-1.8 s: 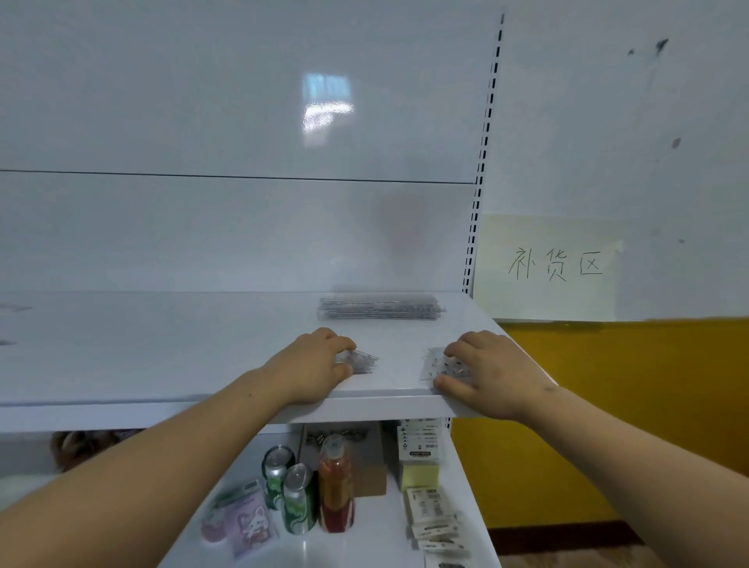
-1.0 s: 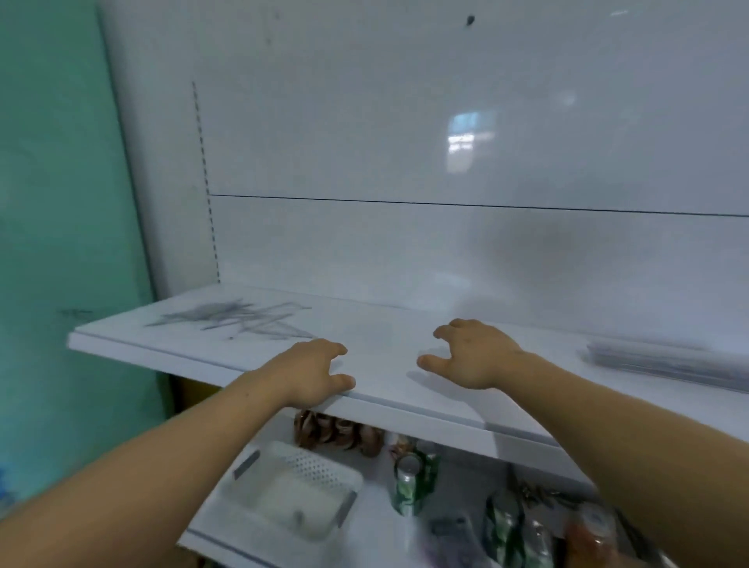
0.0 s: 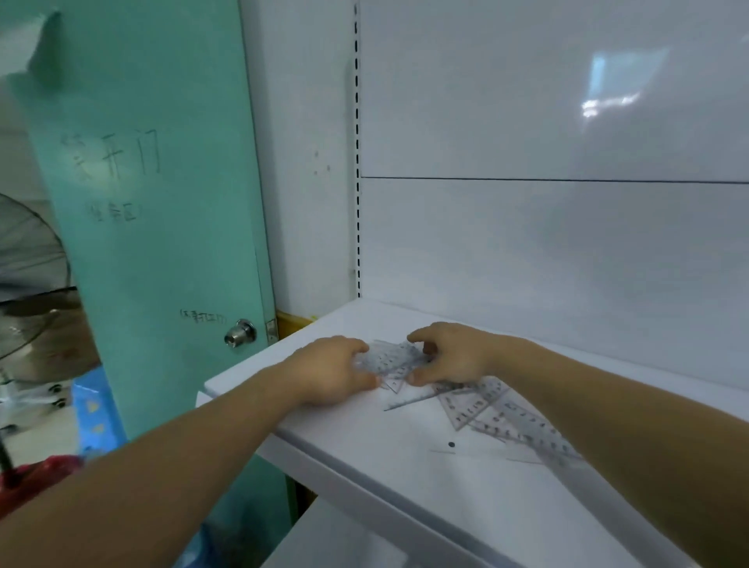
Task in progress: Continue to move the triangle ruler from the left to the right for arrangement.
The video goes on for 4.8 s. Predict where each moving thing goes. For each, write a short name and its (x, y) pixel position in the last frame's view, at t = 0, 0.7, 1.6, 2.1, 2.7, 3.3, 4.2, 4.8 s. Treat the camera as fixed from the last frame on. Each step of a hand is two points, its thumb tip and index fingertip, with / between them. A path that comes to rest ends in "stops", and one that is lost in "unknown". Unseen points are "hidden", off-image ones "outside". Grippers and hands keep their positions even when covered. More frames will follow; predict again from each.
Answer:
clear triangle ruler: hidden (433, 354) (611, 375) hidden hidden hidden hidden hidden
clear triangle ruler: hidden (374, 362) (469, 371) outside hidden hidden hidden hidden
left hand: (383, 375)/(369, 341) (339, 351)/(353, 338) (446, 353)/(447, 326) outside unknown
right hand: (404, 376)/(408, 332) (438, 373)/(459, 328) (626, 398)/(670, 344) unknown

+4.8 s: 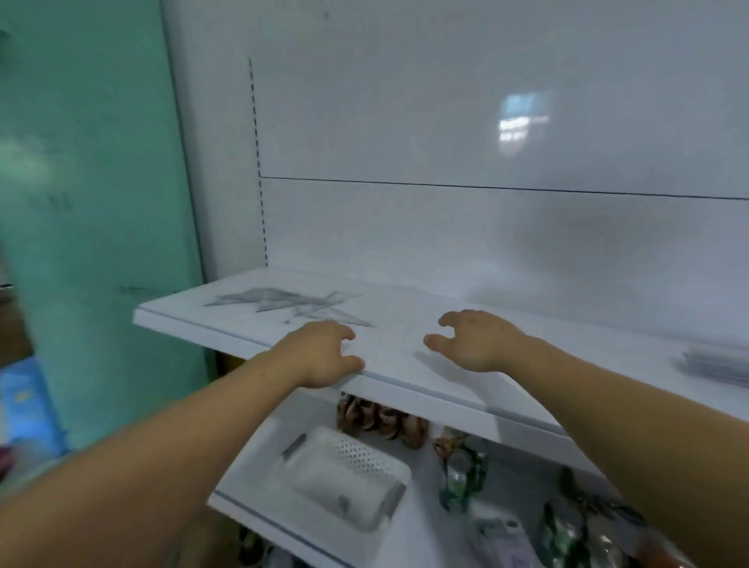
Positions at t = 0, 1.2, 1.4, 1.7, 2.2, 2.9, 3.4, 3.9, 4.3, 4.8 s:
clear triangle ruler: hidden (283, 282) (282, 284) (293, 285) (324, 274) (709, 437) outside outside outside outside
clear triangle ruler: hidden hidden (257, 290) (254, 287) (279, 271) (587, 383) outside outside outside outside
left hand: (368, 359)/(356, 327) (239, 296)/(245, 283) (250, 296)/(258, 289) (245, 297)/(249, 287) (271, 287)/(280, 265) (560, 409)/(575, 350) outside outside outside outside
right hand: (422, 333)/(438, 315) (288, 283)/(291, 280) (292, 275)/(292, 277) (295, 293)/(306, 276) (322, 288)/(338, 265) (722, 469)/outside outside outside outside outside

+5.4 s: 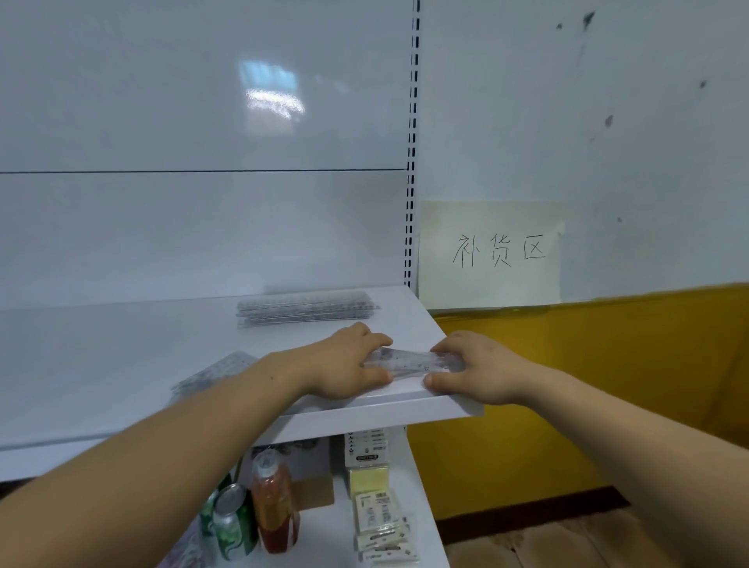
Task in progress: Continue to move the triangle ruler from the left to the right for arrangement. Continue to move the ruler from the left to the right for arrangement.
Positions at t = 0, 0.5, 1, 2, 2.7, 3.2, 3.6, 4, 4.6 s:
left hand: (394, 374)/(390, 338) (405, 382)/(392, 332) (207, 365)/(198, 317) outside outside outside outside outside outside
right hand: (419, 376)/(428, 347) (421, 368)/(425, 344) (250, 328)/(266, 302) outside outside outside outside outside outside

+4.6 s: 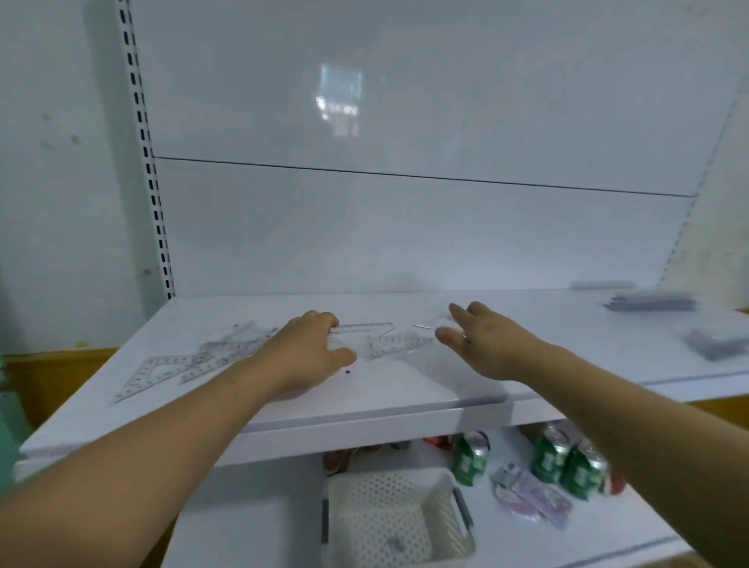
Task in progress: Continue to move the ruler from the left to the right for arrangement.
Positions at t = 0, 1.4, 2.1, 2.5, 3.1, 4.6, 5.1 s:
clear triangle ruler: (357, 329) outside outside outside outside hidden hidden
clear triangle ruler: (435, 324) outside outside outside hidden hidden hidden
left hand: (359, 347)/(341, 317) outside/(726, 298) outside outside (748, 329)/(695, 299) (225, 358)/(212, 347) (244, 348)/(240, 354)
right hand: (435, 327)/(447, 306) outside outside outside outside/(725, 288) (257, 347)/(248, 327) (301, 340)/(307, 328)

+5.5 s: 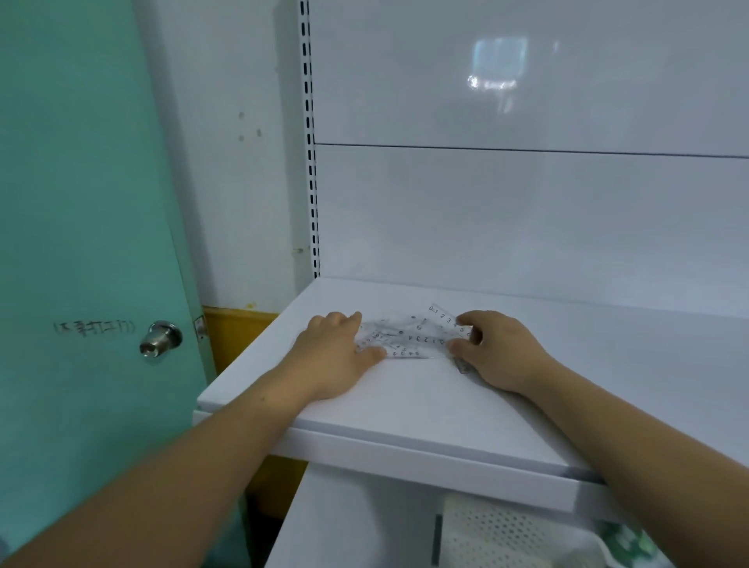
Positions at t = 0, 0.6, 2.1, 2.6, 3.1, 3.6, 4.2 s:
clear triangle ruler: (441, 323) (451, 318) outside hidden outside outside outside
clear triangle ruler: (377, 336) (367, 333) outside outside outside outside outside
left hand: (378, 342)/(362, 314) (332, 335)/(350, 314) outside outside outside outside outside
right hand: (451, 336)/(455, 316) (464, 324)/(467, 302) outside unknown

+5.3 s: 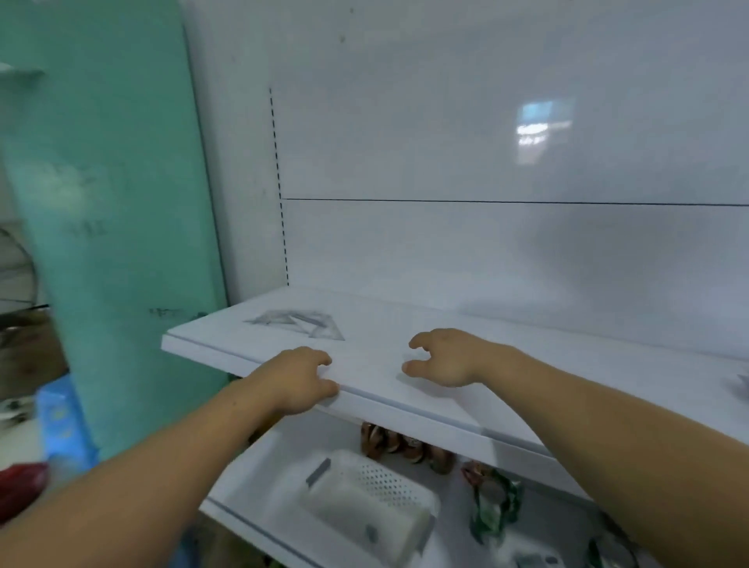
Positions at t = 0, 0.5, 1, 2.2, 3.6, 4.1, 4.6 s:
clear triangle ruler: hidden (271, 315) (279, 316) (273, 308) (666, 460) (745, 400) outside
clear triangle ruler: hidden (305, 316) (301, 315) (297, 309) outside outside outside
left hand: (340, 383)/(332, 354) (271, 321)/(257, 301) (274, 318)/(275, 310) (271, 317)/(270, 287) (650, 480)/(634, 409) (736, 417)/(699, 371) outside
right hand: (400, 364)/(409, 340) (297, 326)/(320, 309) (304, 317)/(312, 309) (300, 302)/(308, 303) outside outside outside

